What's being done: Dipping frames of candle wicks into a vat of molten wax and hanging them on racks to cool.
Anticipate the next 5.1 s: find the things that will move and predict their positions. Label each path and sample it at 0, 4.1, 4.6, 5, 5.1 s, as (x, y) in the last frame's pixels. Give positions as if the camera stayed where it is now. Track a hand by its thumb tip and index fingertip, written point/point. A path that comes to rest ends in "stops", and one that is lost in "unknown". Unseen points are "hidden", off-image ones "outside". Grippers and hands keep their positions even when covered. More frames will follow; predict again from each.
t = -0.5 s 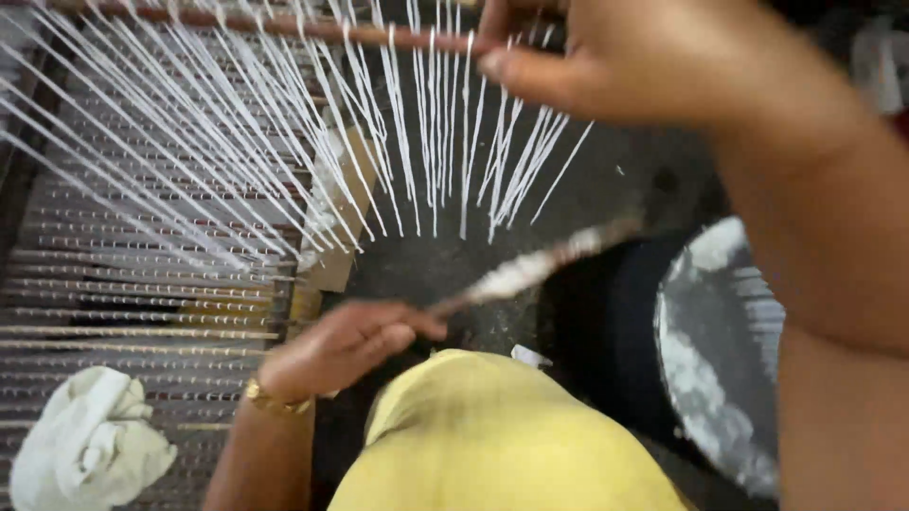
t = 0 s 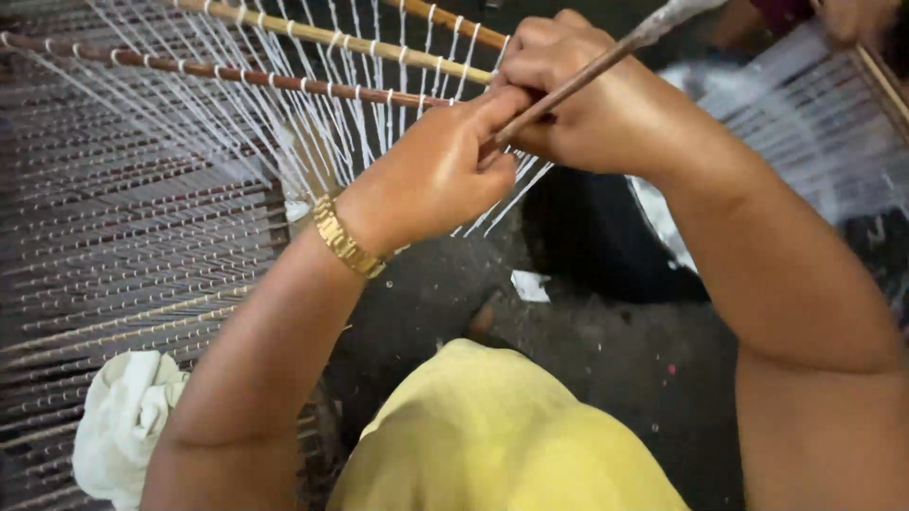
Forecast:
bunch of three wooden rods with hanging white wicks: (355, 85) (835, 150) (674, 272) (664, 307) (658, 303)
wax-coated wooden stick with a lump of wax on one end: (518, 125) (596, 254) (721, 314) (692, 341) (695, 349)
left hand: (501, 158)/(538, 139) (598, 260)/(598, 256) (686, 338)/(723, 301) (665, 351)/(697, 323) (667, 355)/(707, 325)
right hand: (490, 132)/(499, 110) outside (801, 385)/(815, 379) (768, 406)/(777, 400) (767, 407)/(775, 401)

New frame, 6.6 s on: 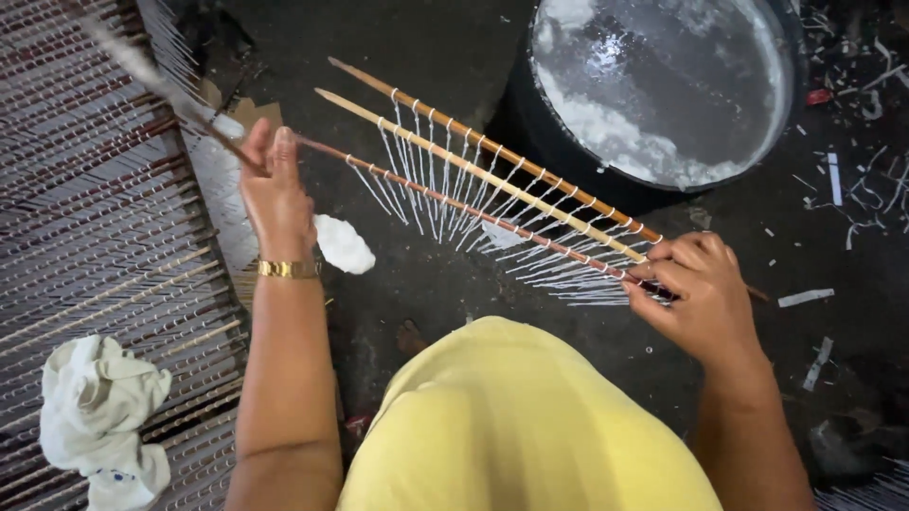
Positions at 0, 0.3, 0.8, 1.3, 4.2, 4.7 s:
bunch of three wooden rods with hanging white wicks: (497, 192) (493, 202) (502, 213) (613, 144) hidden hidden
wax-coated wooden stick with a lump of wax on one end: (241, 153) (276, 144) (291, 140) (297, 152) (577, 27) (576, 73)
left hand: (289, 129)/(280, 119) (323, 120)/(336, 115) (319, 110)/(332, 106) (316, 124)/(338, 124) (570, 11)/(584, 20) (578, 53)/(584, 54)
right hand: (634, 284)/(632, 279) (633, 288)/(637, 284) (641, 302)/(644, 296) (770, 247)/(774, 243) unknown

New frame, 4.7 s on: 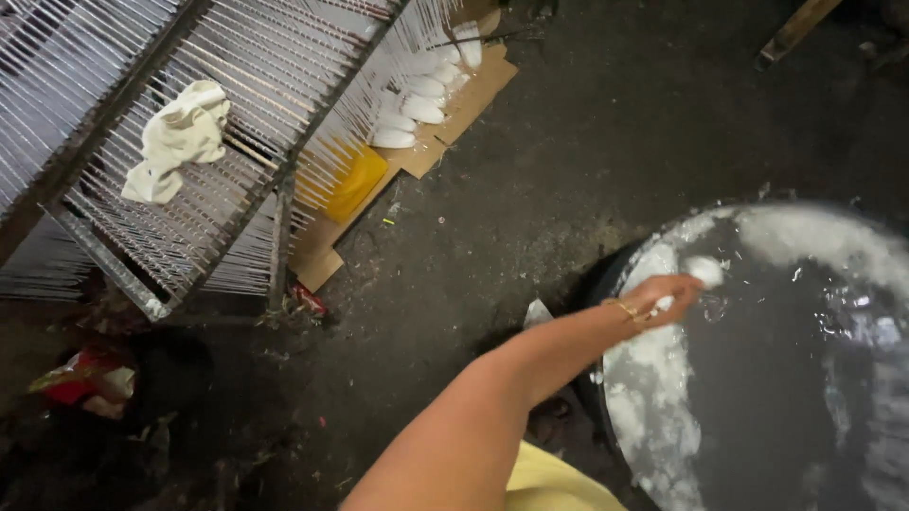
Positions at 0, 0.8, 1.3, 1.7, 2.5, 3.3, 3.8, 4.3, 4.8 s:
bunch of three wooden rods with hanging white wicks: hidden outside (840, 373) (785, 341) (742, 336) (883, 387) outside outside outside
wax-coated wooden stick with a lump of wax on one end: (679, 291) (596, 361) (602, 387) (599, 391) (564, 360) (625, 380) (639, 389) (617, 405) (726, 433)
left hand: (699, 280)/(705, 287) (618, 355)/(640, 343) (620, 382)/(645, 369) (615, 386)/(639, 377) (601, 368)/(606, 364) (617, 384)/(644, 372) (653, 400)/(664, 389) (625, 411)/(635, 401) (735, 449)/(766, 430)

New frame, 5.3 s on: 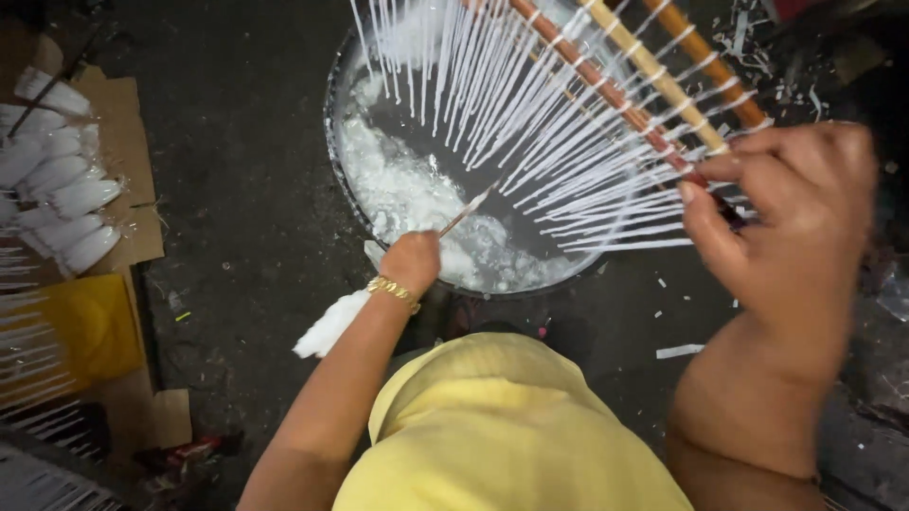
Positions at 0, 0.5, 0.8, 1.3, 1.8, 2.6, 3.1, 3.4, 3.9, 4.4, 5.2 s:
bunch of three wooden rods with hanging white wicks: (611, 68) (497, 113) (470, 114) (452, 135) (446, 139) (496, 82) (503, 114) (531, 96) (428, 134) (28, 272) outside
wax-coated wooden stick with a lump of wax on one end: (412, 255) (366, 306) (354, 311) (349, 318) (329, 337) (329, 315) (372, 319) (412, 325) (376, 348) (226, 434) (109, 419)
left hand: (429, 247)/(433, 249) (380, 296)/(388, 287) (364, 304)/(371, 290) (361, 311)/(366, 299) (340, 321)/(345, 311) (341, 300)/(349, 282) (385, 310)/(395, 288) (424, 322)/(442, 294) (403, 345)/(413, 317) (242, 437)/(233, 403) (106, 408)/(125, 382)
right hand: (689, 173)/(697, 173) (560, 196)/(568, 193) (539, 199)/(549, 195) (522, 212)/(527, 206) (517, 214)/(523, 208) (620, 182)/(624, 180) (611, 189)/(619, 191) (656, 188)/(671, 187) (584, 241)/(604, 239) (233, 318)/(259, 339) unknown

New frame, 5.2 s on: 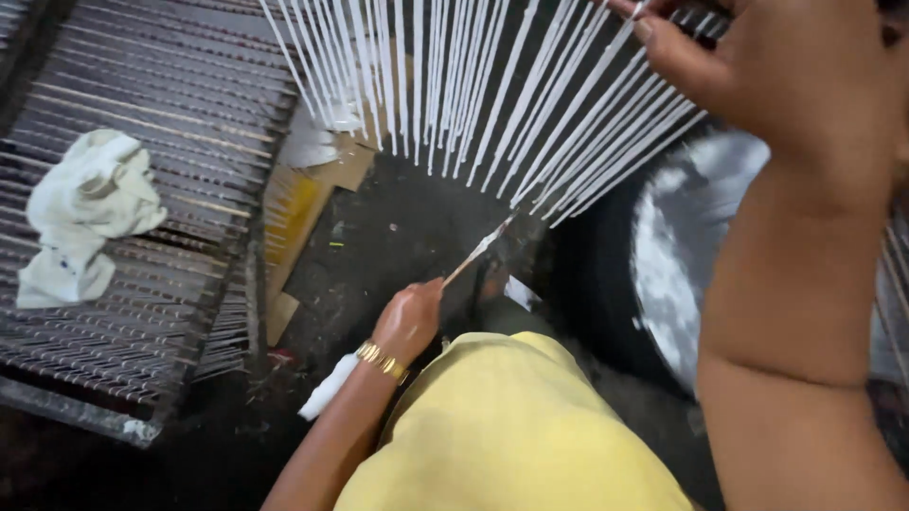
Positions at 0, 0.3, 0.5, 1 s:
wax-coated wooden stick with a lump of wax on one end: (423, 302) (421, 176) (435, 90) (347, 52)
left hand: (436, 294)/(443, 283) (424, 180)/(431, 146) (437, 94)/(439, 63) (362, 45)/(369, 38)

